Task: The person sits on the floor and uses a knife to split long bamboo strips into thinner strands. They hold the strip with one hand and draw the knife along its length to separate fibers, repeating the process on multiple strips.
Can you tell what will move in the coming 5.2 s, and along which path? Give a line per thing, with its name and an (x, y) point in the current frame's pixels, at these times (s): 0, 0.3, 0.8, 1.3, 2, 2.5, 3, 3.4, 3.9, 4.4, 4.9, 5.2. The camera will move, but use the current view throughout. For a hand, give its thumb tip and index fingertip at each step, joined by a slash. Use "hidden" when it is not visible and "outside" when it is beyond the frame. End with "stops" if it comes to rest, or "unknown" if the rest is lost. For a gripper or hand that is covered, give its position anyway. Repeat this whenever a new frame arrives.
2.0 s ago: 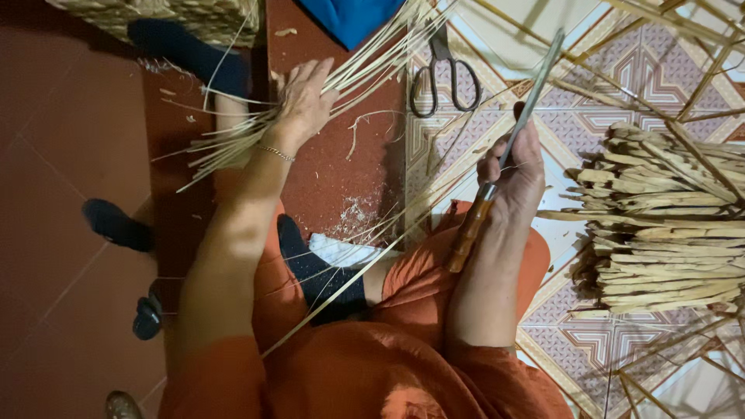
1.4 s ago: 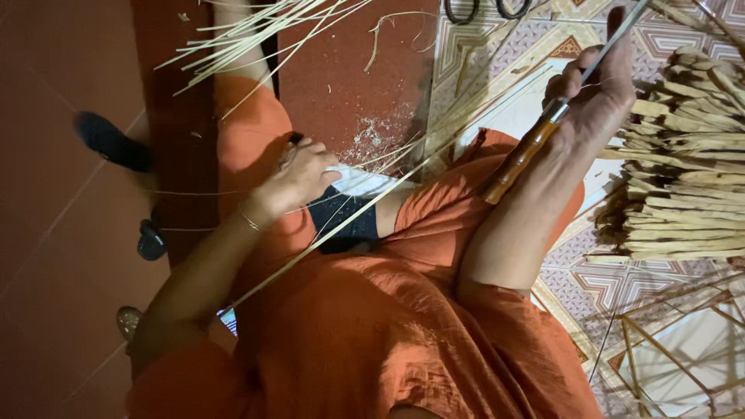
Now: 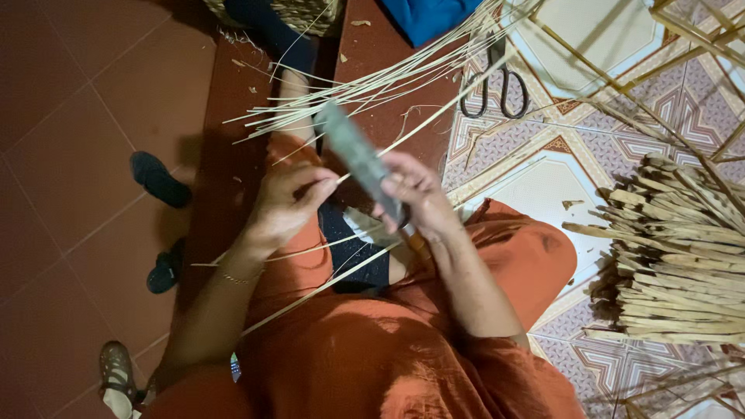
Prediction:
broad knife with wooden handle: (375, 183) (438, 153) (354, 203) (359, 206) (362, 199) (375, 186) (394, 174) (413, 163) (443, 150) (403, 174) (382, 189) (404, 175)
long thin bamboo strip: (404, 136) (446, 122) (418, 138) (417, 146) (418, 144) (419, 149) (410, 159) (407, 158) (403, 160) (372, 175) (394, 172) (366, 190)
left hand: (334, 186)/(336, 185) (308, 206)/(311, 205) (331, 201)/(339, 199) (328, 210)/(333, 209) (327, 220)/(330, 219) (300, 234)/(300, 236) (259, 246)/(264, 248) (226, 252)/(232, 252) (193, 250)/(197, 251) (307, 205)/(311, 193) (357, 190)/(359, 195) (333, 207)/(338, 205)
right hand: (385, 178)/(374, 155) (439, 149)/(436, 118) (363, 202)/(354, 188) (369, 202)/(362, 186) (373, 200)/(368, 190) (390, 188)/(385, 175) (405, 177)/(402, 166) (425, 168)/(424, 158) (450, 155)/(453, 144) (412, 174)/(414, 162) (390, 189)/(386, 179) (410, 179)/(408, 170)

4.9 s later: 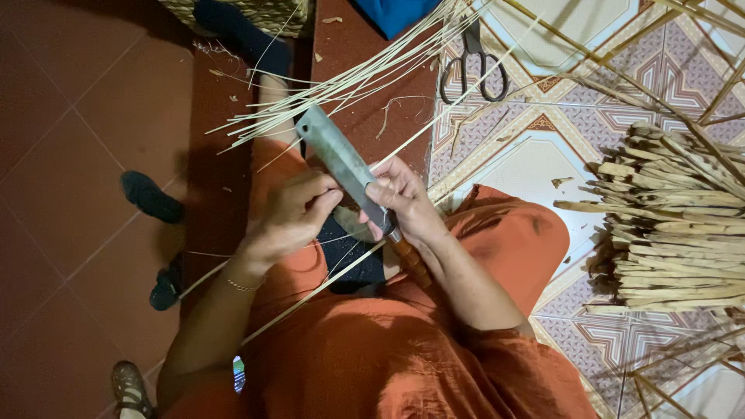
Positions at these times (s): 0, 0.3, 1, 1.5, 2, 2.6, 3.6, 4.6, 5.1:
broad knife with wooden handle: (361, 189) (381, 172) (421, 146) (370, 176) (437, 145) (392, 171) (478, 132) (454, 146) (391, 170)
long thin bamboo strip: (370, 170) (345, 191) (314, 199) (316, 204) (284, 204) (283, 192) (276, 185) (95, 124) (231, 164)
left hand: (335, 192)/(338, 197) (313, 212)/(319, 208) (237, 242)/(246, 239) (310, 215)/(314, 204) (285, 206)/(292, 202) (310, 182)/(309, 174) (275, 190)/(280, 187) (93, 117)/(86, 116) (226, 163)/(231, 160)
right hand: (368, 187)/(364, 177) (387, 176)/(385, 167) (421, 152)/(423, 144) (381, 174)/(382, 165) (441, 138)/(441, 135) (395, 166)/(381, 143) (481, 122)/(480, 91) (465, 126)/(438, 102) (394, 170)/(377, 136)

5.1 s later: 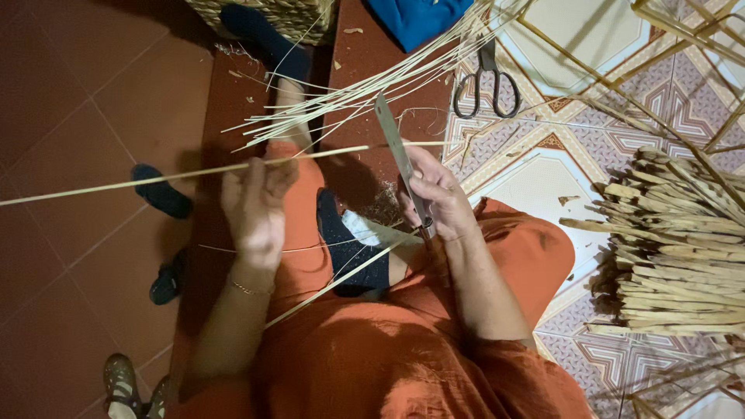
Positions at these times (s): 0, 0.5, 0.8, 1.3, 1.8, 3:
broad knife with wooden handle: (409, 180) (424, 169) (434, 172) (449, 164) (375, 198) (420, 173)
long thin bamboo strip: (256, 164) (276, 183) (330, 182) (320, 196) (332, 203) (285, 224)
left hand: (251, 163)/(255, 161) (298, 194)/(318, 197) (325, 180)/(325, 168) (344, 185)/(343, 184) (354, 195)/(360, 193) (312, 214)/(319, 211)
right hand: (412, 181)/(397, 147) (424, 166)/(423, 133) (436, 169)/(430, 136) (450, 162)/(446, 124) (380, 201)/(377, 186) (421, 178)/(428, 164)

